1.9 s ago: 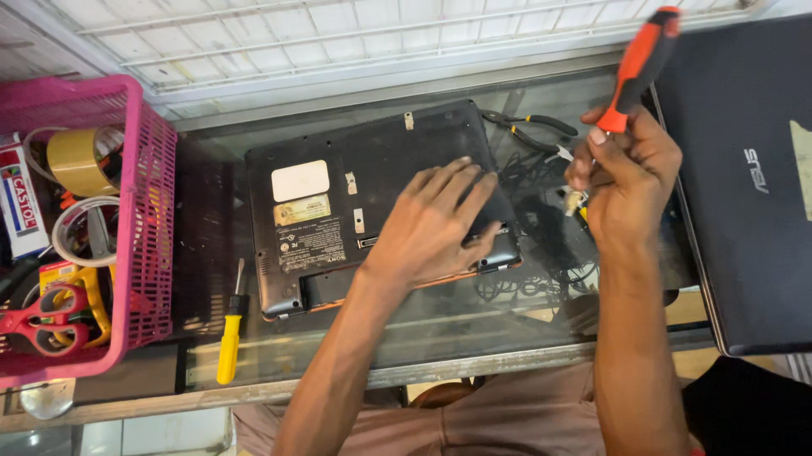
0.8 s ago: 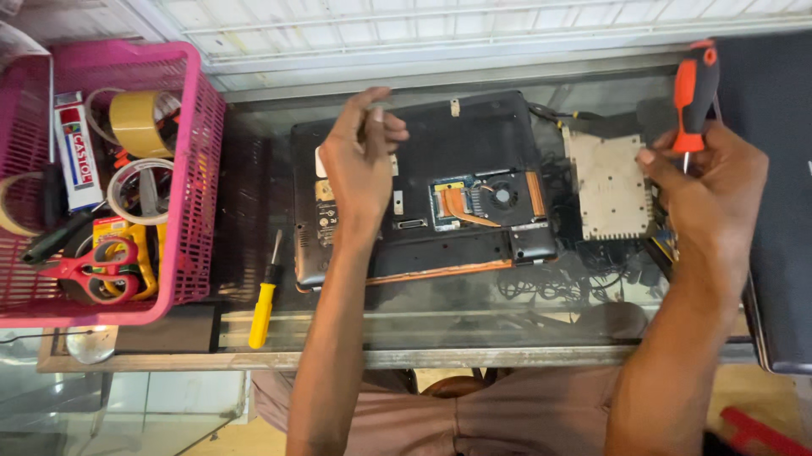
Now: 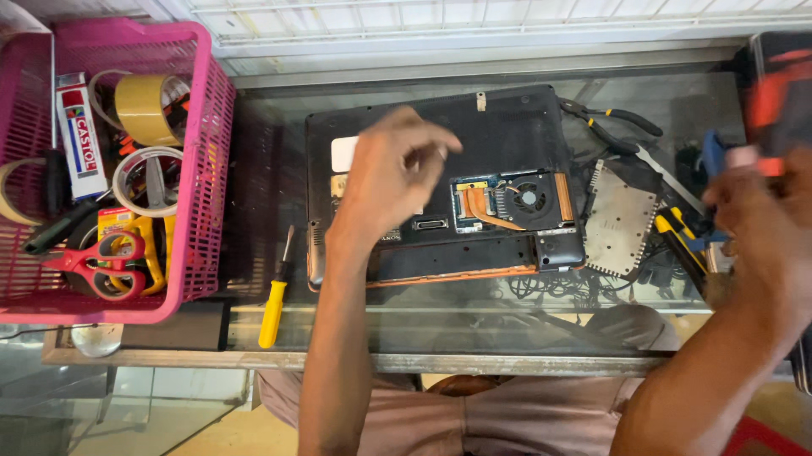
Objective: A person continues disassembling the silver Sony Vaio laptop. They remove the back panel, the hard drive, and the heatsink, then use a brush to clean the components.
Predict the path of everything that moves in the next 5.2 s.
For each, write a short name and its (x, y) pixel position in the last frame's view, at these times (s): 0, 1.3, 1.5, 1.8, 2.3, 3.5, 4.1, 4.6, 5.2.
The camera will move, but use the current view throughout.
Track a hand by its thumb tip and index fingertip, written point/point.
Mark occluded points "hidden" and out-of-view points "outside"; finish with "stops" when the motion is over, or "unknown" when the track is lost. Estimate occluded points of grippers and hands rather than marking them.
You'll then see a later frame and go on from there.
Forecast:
orange and black screwdriver: (768, 133) (597, 97) (579, 91) (578, 88) (491, 98) (551, 120) (512, 123) (531, 125) (517, 119)
black and silver laptop cover panel: (620, 219) (620, 219) (620, 219) (620, 219) (620, 219) (620, 219) (682, 221) (517, 231) (506, 217)
blue-handled paintbrush: (717, 190) (717, 190) (717, 190) (717, 190) (741, 219) (678, 290) (748, 310) (581, 328) (691, 401)
left hand: (433, 161)/(462, 154) (435, 134)/(454, 112) (428, 136)/(441, 128) (444, 150)/(455, 129) (462, 148)/(452, 165) (541, 169)/(529, 204) (528, 168)/(555, 182) (478, 148)/(592, 174) (475, 146)/(539, 140)
right hand: (729, 169)/(727, 178) (605, 88)/outside (594, 82)/(687, 13) (587, 81)/(675, 18) (723, 225)/(745, 224) (638, 256)/(660, 270) (687, 256)/(702, 266) (540, 276)/(552, 283) (623, 355)/(629, 302)

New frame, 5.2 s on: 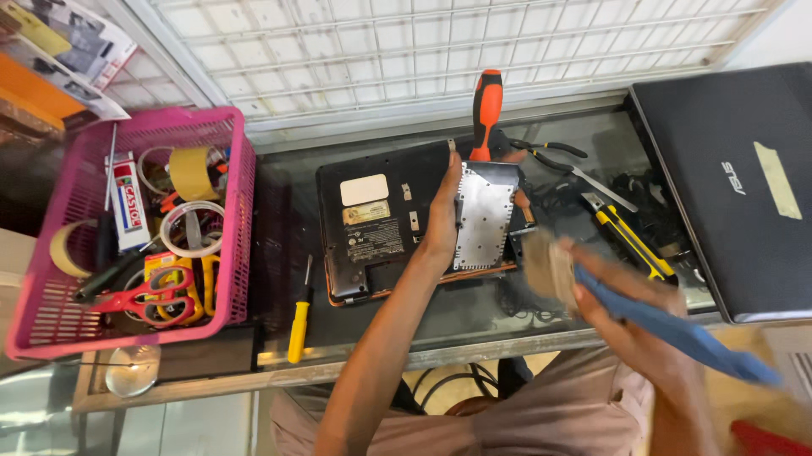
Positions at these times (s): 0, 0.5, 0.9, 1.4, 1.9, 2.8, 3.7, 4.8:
orange and black screwdriver: (481, 146) (470, 136) (458, 132) (468, 141) (432, 141) (399, 133) (430, 145) (403, 139)
black and silver laptop cover panel: (485, 215) (471, 217) (467, 211) (470, 224) (459, 214) (447, 191) (452, 221) (437, 207)
blue-handled paintbrush: (628, 308) (589, 224) (572, 216) (585, 216) (582, 260) (539, 229) (548, 207) (556, 272)
left hand: (456, 165)/(498, 160) (441, 163)/(452, 154) (436, 184)/(475, 186) (441, 171)/(461, 160) (413, 160)/(468, 146) (392, 157)/(430, 141) (419, 159)/(467, 175) (399, 152)/(439, 157)
right hand: (584, 297)/(578, 256) (535, 221)/(527, 182) (506, 226)/(495, 187) (509, 234)/(499, 200) (518, 251)/(495, 225) (458, 279)/(441, 267) (478, 206)/(485, 233) (505, 276)/(488, 258)

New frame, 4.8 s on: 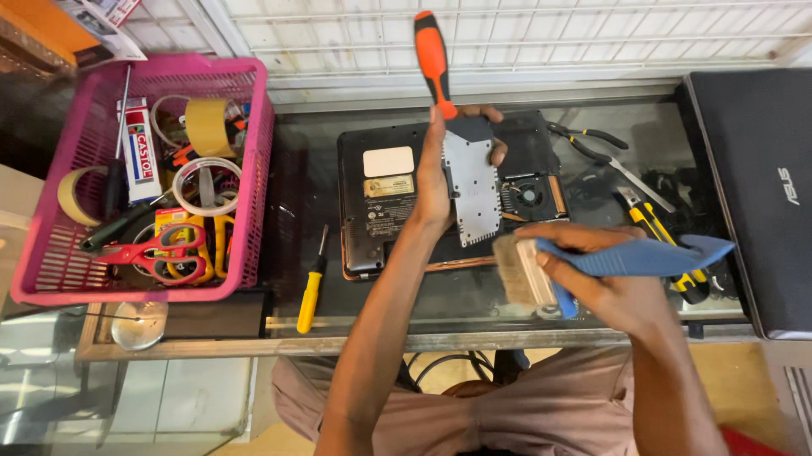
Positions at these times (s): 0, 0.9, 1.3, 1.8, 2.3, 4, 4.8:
orange and black screwdriver: (443, 101) (446, 103) (436, 109) (444, 102) (476, 104) (499, 107) (417, 80)
black and silver laptop cover panel: (471, 181) (502, 194) (492, 191) (502, 194) (580, 170) outside (758, 232)
blue-handled paintbrush: (603, 263) (595, 262) (591, 294) (539, 266) (597, 257) (797, 283) (707, 282)
left hand: (437, 115)/(481, 125) (454, 118)/(527, 141) (444, 117)/(526, 142) (435, 117)/(528, 126) (524, 163)/(528, 145) (510, 142)/(498, 176) (439, 119)/(443, 131)
right hand: (539, 262)/(520, 241) (554, 251)/(561, 204) (537, 288)/(523, 253) (497, 265)/(506, 236) (550, 231)/(555, 211) (784, 307)/(810, 308) (663, 270)/(666, 259)

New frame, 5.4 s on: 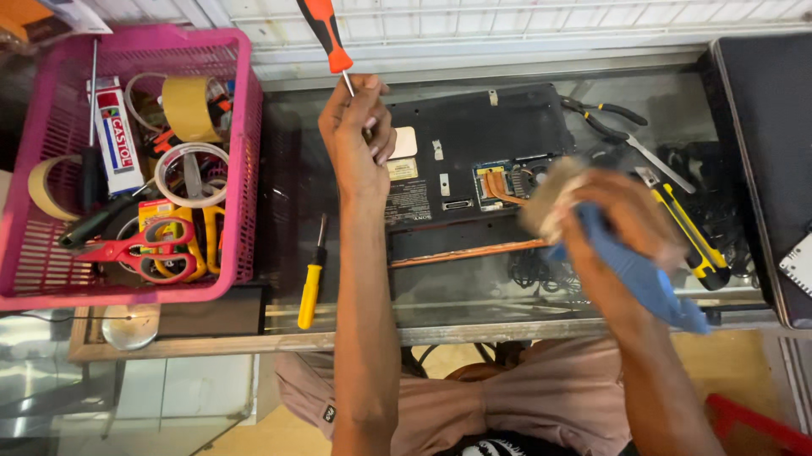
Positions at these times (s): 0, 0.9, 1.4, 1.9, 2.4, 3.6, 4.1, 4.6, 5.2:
orange and black screwdriver: (337, 54) (304, 59) (319, 58) (336, 56) (354, 63) (363, 71) (365, 73) (362, 71) (358, 71)
blue-handled paintbrush: (606, 246) (476, 272) (579, 191) (559, 163) (593, 141) (638, 132) (620, 143) (551, 176) (603, 143)
left hand: (377, 89)/(383, 103) (333, 86)/(354, 106) (351, 86)/(364, 106) (371, 89)/(379, 109) (384, 95)/(389, 117) (386, 104)/(393, 118) (387, 105)/(393, 119) (386, 100)/(391, 119) (381, 99)/(389, 119)
right hand: (566, 211)/(574, 201) (429, 274)/(415, 258) (530, 166)/(530, 150) (515, 165)/(502, 149) (548, 146)/(531, 140) (584, 131)/(577, 132) (560, 157)/(546, 146) (501, 197)/(495, 154) (553, 128)/(541, 120)

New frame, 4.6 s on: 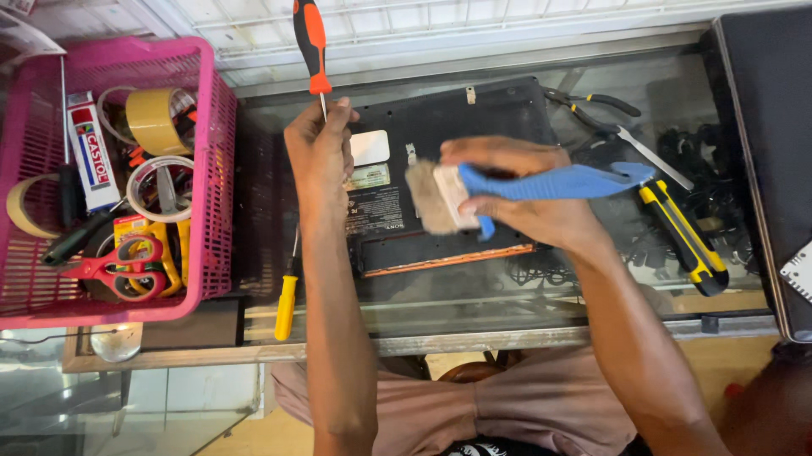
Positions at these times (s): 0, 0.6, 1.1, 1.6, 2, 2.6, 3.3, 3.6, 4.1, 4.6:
orange and black screwdriver: (318, 77) (314, 78) (330, 109) (327, 112) (319, 79) (263, 74) (244, 80) (247, 80) (253, 80) (254, 73)
blue-handled paintbrush: (514, 189) (577, 148) (566, 160) (566, 161) (544, 163) (571, 154) (553, 170) (494, 213) (499, 279) (459, 247)
left hand: (347, 106)/(355, 126) (341, 106)/(352, 126) (351, 106)/(358, 132) (348, 106)/(357, 132) (346, 102)/(357, 125) (259, 99)/(310, 121) (241, 108)/(285, 145) (243, 106)/(288, 145) (249, 105)/(293, 142) (252, 104)/(294, 141)
right hand: (463, 211)/(454, 166) (520, 134)/(508, 124) (505, 147)/(495, 146) (507, 145)/(495, 140) (483, 149)/(480, 134) (511, 149)/(506, 150) (488, 182)/(476, 177) (445, 245)/(427, 212) (482, 345)/(454, 310) (448, 299)/(452, 271)

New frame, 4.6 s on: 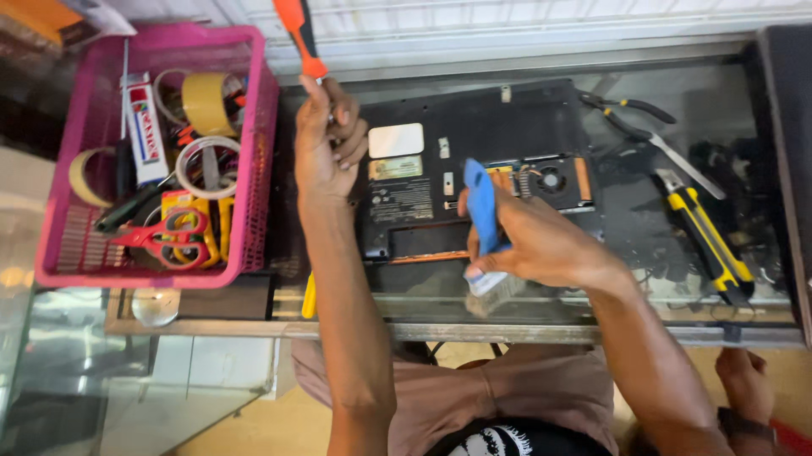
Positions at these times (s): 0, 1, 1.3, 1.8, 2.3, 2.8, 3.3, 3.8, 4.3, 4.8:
orange and black screwdriver: (312, 62) (328, 60) (340, 64) (367, 68) (388, 71) (403, 75) (411, 80) (430, 88) (431, 87) (438, 92)
blue-handled paintbrush: (485, 241) (494, 299) (515, 312) stops
yellow and black utility knife: (704, 237) (704, 237) (704, 237) (707, 204) (556, 160) (567, 166) (575, 166) (638, 179) (637, 190) (642, 196)
left hand: (308, 90)/(341, 127) (325, 85)/(357, 128) (339, 88)/(361, 133) (385, 99)/(386, 136) (403, 99)/(404, 139) (418, 100)/(417, 138) (425, 106)/(426, 139) (441, 114)/(435, 150) stops
right hand: (474, 287)/(479, 261) (489, 316)/(481, 285) (626, 263)/(622, 245) (689, 223)/(706, 176) (536, 187)/(508, 162) (523, 209)/(502, 195) (526, 202)/(516, 186) (610, 209)/(598, 191) (607, 224)/(597, 207) (616, 227)/(603, 200)

